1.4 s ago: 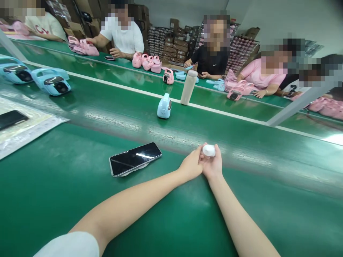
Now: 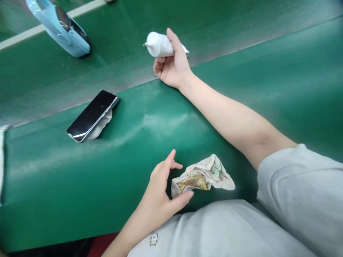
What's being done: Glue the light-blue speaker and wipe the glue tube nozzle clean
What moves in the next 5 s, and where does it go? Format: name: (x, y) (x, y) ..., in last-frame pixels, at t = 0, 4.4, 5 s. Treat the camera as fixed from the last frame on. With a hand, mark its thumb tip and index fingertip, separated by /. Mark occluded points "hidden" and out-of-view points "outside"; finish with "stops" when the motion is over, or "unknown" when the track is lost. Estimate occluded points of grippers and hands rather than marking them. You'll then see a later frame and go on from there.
white glue tube: (162, 46) (162, 64) (160, 65)
left hand: (187, 192)/(175, 153) (158, 104)/(157, 85) (159, 105)/(161, 89)
right hand: (169, 29)/(160, 44) (161, 54)/(150, 54) (159, 55)/(151, 55)

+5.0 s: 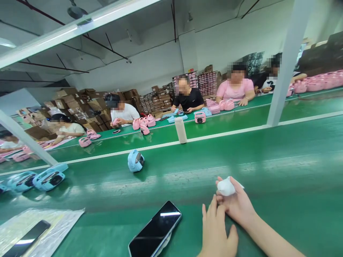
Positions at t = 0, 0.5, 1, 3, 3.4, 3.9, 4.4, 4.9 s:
white glue tube: (228, 187) (227, 186) (227, 186) (231, 184) (296, 249) outside outside hidden
left hand: (232, 232)/(229, 209) (231, 233)/(229, 210) (231, 231)/(229, 209) (229, 233)/(232, 213) outside unknown
right hand: (227, 180)/(220, 178) (226, 179)/(219, 178) (227, 179)/(220, 179) (231, 176)/(222, 179) (279, 218)/(266, 221) outside outside outside

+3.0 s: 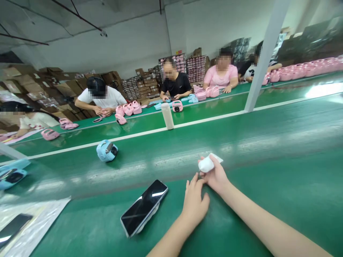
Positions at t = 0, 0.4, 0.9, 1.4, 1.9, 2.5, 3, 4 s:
white glue tube: (208, 163) (244, 200) (275, 253) outside outside outside outside (283, 244)
left hand: (204, 200)/(207, 186) outside outside outside outside outside outside outside
right hand: (209, 157)/(201, 160) (236, 180)/(228, 185) (258, 251)/(251, 243) outside outside outside outside (279, 225)/(261, 224)

